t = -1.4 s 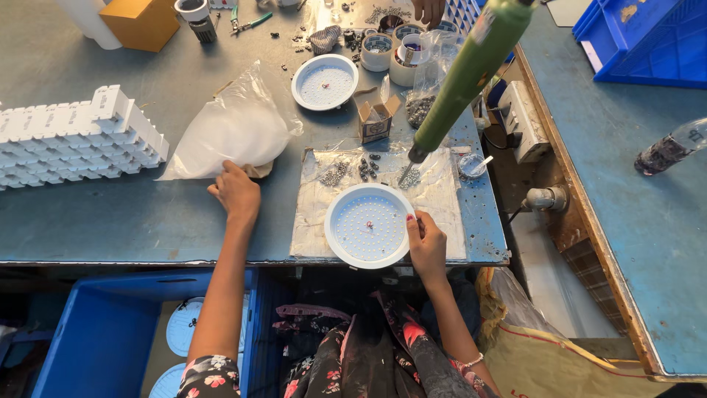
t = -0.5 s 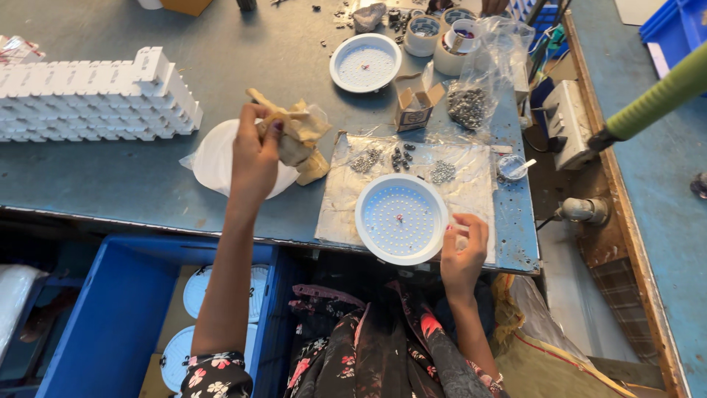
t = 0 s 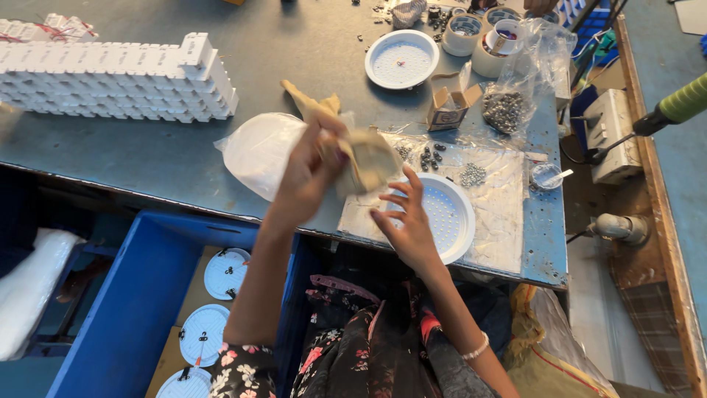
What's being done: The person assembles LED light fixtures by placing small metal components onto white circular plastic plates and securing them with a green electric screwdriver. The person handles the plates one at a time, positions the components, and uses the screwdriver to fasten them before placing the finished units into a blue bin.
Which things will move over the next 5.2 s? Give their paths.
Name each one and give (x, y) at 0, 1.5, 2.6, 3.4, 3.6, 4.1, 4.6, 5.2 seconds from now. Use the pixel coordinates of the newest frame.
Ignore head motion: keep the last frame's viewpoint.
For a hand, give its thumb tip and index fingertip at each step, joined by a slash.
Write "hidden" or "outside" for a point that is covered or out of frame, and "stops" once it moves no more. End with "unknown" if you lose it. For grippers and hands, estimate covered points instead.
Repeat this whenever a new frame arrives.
white round LED housing with clips: (434, 219) (434, 219) (414, 214) (415, 215) (415, 214) (414, 226) stops
beige cloth: (359, 153) (312, 232) (381, 255) (419, 229) (395, 242) (406, 201) (313, 210) (389, 91)
left hand: (343, 149)/(343, 136) (295, 239)/(298, 211) (376, 191)/(373, 209) (385, 195)/(375, 211) (385, 196)/(374, 213) (379, 199)/(361, 179) (295, 184)/(310, 188) (339, 201)/(295, 153)
right hand: (375, 212)/(403, 172) (312, 288)/(310, 233) (403, 256)/(388, 235) (429, 250)/(437, 227) (404, 261)/(413, 250) (420, 197)/(417, 174) (383, 272)/(371, 246) (384, 115)/(379, 85)

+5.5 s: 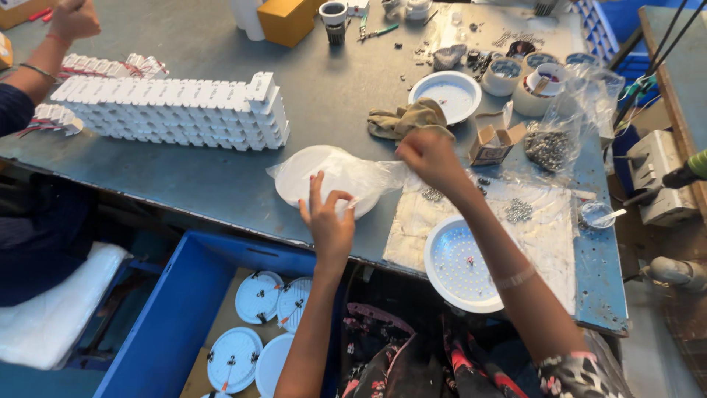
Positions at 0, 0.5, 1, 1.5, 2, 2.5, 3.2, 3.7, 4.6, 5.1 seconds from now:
white round LED housing with clips: (470, 263) (470, 263) (470, 263) (470, 263) (470, 263) (471, 253) (489, 255) (490, 247) (489, 241) (489, 242)
clear plastic bag of white discs: (331, 180) (326, 180) (319, 176) (332, 160) stops
white diffuser disc: hidden hidden (322, 178) (440, 240) (492, 275) (609, 324) (506, 332) (484, 294) (477, 283) (479, 264)
left hand: (356, 202)/(352, 199) (349, 195)/(342, 187) (365, 218)/(302, 196) (341, 189)/(302, 161) (462, 284)/(473, 263) (449, 239)/(445, 215) (475, 246)/(456, 239) (464, 256)/(449, 250) (467, 249)/(471, 233) (481, 250)/(489, 221)
right hand: (398, 152)/(400, 150) (332, 201)/(323, 188) (346, 195)/(335, 181) (472, 255)/(474, 239) (534, 289)/(544, 280) (675, 352)/(679, 344) (562, 359)/(557, 355) (519, 326)/(510, 312) (508, 309)/(497, 296) (504, 278)/(501, 258)

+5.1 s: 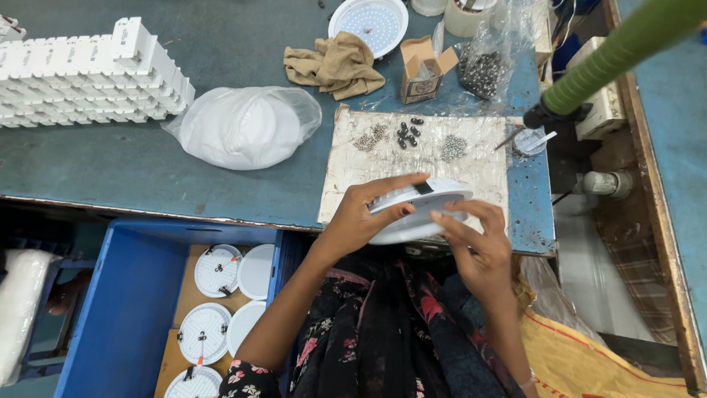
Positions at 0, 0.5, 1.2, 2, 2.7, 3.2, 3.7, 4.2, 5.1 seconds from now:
white round LED housing with clips: (420, 202) (416, 199) (405, 203) (423, 232) (416, 239) (412, 240) (421, 243) (416, 242) (411, 241)
white diffuser disc: (418, 222) (417, 209) (405, 205) hidden hidden hidden hidden hidden hidden
left hand: (414, 211)/(422, 176) (415, 216)/(421, 178) (381, 192)/(380, 163) (424, 251)/(427, 186) (418, 255)/(415, 181) (412, 258)/(417, 231) (411, 267)/(422, 240) (410, 268)/(422, 245) (416, 264)/(425, 241)
right hand: (444, 233)/(439, 214) (425, 214)/(437, 196) (432, 222)/(432, 202) (426, 252)/(432, 214) (424, 206)/(437, 225) (418, 208)/(435, 229) (449, 184)/(438, 193) (448, 163)/(452, 162) (454, 254)/(443, 249)

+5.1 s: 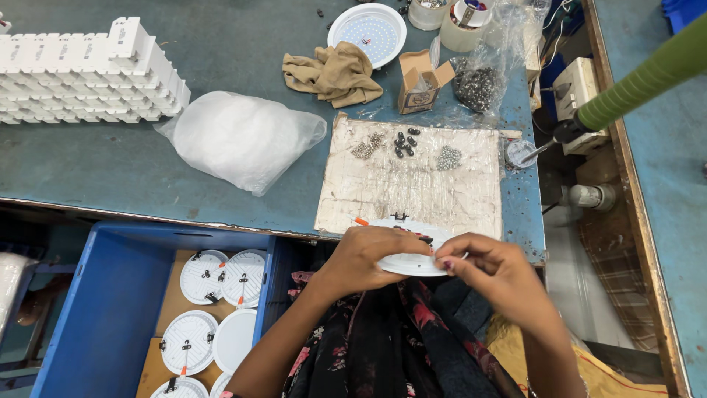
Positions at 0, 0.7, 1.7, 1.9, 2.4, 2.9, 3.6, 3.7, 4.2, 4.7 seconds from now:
white round LED housing with clips: (411, 250) (418, 250) (420, 240) stops
green electric screwdriver: (638, 85) (638, 85) (638, 85) (638, 85) (638, 85) (654, 109) (610, 289) (609, 288) (600, 285) (606, 276)
small silver screw: (436, 261) (436, 257) (437, 245) (437, 245) (432, 246) stops
left hand: (417, 273)/(426, 250) (431, 267)/(441, 243) (434, 258)/(444, 231) (434, 258)/(443, 231) (428, 257)/(439, 229) (425, 258)/(438, 234) stops
right hand: (452, 264)/(442, 258) (444, 265)/(446, 264) (442, 248)/(450, 248) (444, 248)/(451, 250) (536, 181)/(548, 169) outside/(659, 77) (652, 315)/(672, 293) (634, 313)/(670, 294) (624, 293)/(662, 280) (629, 288)/(669, 284)

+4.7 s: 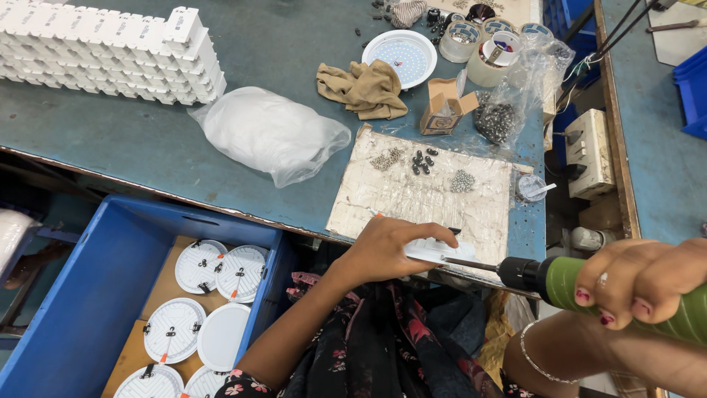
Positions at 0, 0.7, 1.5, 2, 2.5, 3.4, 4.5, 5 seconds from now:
white round LED housing with clips: (433, 249) (432, 248) (443, 254) (442, 252) (432, 242) (409, 228) (419, 253) (420, 254)
green electric screwdriver: (610, 289) (612, 283) (615, 271) (627, 253) (627, 282) (691, 113) stops
left hand: (434, 265)/(452, 244) (438, 266)/(450, 243) (445, 267)/(463, 247) (446, 269)/(461, 245) (441, 262)/(446, 234) (380, 209)/(377, 191) (414, 264)/(431, 209) (413, 261)/(424, 234)
right hand: (624, 311)/(661, 313) (648, 311)/(661, 306) (693, 246)/(642, 237) outside/(598, 210) (690, 312)/(577, 244) (564, 220)/(619, 207) (418, 275)/(427, 239) (431, 218)/(433, 239)

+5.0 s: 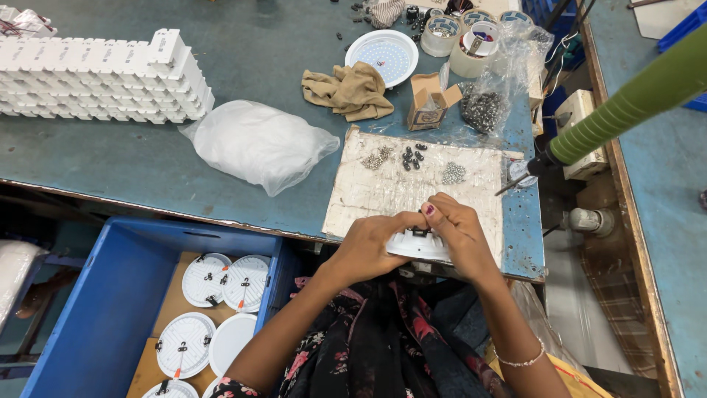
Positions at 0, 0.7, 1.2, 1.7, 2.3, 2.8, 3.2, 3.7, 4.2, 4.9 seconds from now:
white round LED housing with clips: (419, 243) (423, 245) (426, 244) (425, 242) (424, 238) (426, 236) (431, 232) (443, 235) stops
green electric screwdriver: (624, 108) (624, 108) (624, 108) (624, 108) (624, 108) (624, 108) (624, 108) (624, 108) (693, 168) (641, 264)
small silver screw: hidden hidden hidden (466, 199) (438, 258) (442, 254) (448, 248) (447, 244) (444, 244) hidden
left hand: (413, 251)/(421, 223) (413, 260)/(432, 242) (419, 265)/(438, 249) (422, 260)/(437, 245) (434, 257)/(446, 242) (442, 254)/(457, 235) (449, 249)/(463, 228) (432, 249)/(460, 229) (435, 249)/(457, 226) (436, 255)/(462, 230)
right hand: (426, 207)/(431, 227) (470, 176)/(471, 171) (457, 176)/(463, 177) (471, 198)/(470, 192) (448, 262)/(444, 258) (451, 258)/(453, 261) (454, 252)/(467, 252) (654, 121)/outside outside/(667, 148) outside/(654, 230)

